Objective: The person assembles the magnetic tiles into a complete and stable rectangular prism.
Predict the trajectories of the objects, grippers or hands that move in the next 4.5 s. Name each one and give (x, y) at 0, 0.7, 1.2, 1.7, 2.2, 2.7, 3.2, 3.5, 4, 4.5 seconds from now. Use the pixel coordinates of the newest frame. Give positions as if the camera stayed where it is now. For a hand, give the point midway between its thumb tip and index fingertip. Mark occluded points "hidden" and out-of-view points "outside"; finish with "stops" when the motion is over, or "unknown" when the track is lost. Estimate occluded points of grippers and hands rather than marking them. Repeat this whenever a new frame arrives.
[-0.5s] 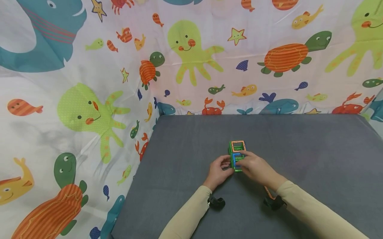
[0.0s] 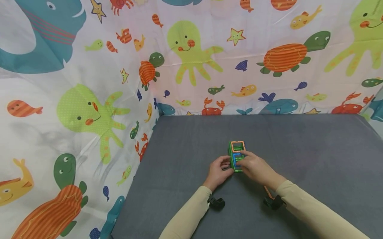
left hand: (234, 162) (234, 166) (235, 166) (235, 166) (235, 167) (232, 159) (234, 156) (234, 156) (233, 156) (232, 139)
right hand: (239, 166) (239, 165) (239, 164) (239, 164) (240, 164) (250, 155) (248, 156) (248, 156) (248, 157) (256, 162)

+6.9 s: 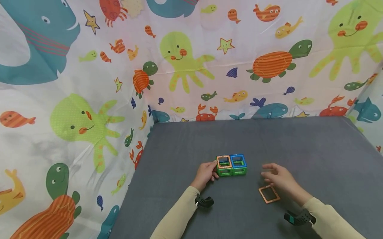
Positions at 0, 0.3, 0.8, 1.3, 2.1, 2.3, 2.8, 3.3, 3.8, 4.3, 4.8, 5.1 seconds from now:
orange square magnetic tile: (269, 194) (269, 194) (264, 192) (264, 191) (268, 178) (269, 178) (266, 172) (261, 165) (252, 162) (246, 163) stops
right hand: (262, 170) (264, 179) (259, 192) (262, 190) (265, 177) (266, 176) (264, 169) (259, 161) (251, 158) (246, 157) stops

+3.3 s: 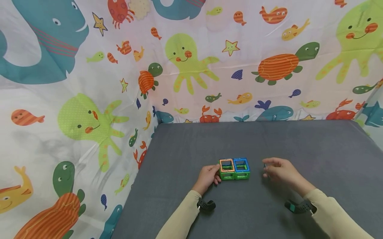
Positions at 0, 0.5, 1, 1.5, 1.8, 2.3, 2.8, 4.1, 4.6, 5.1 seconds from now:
orange square magnetic tile: (265, 168) (256, 165) (251, 166) (249, 167) stops
right hand: (264, 164) (255, 160) (250, 160) (247, 160) (247, 160) (247, 160) (247, 161) (246, 166) stops

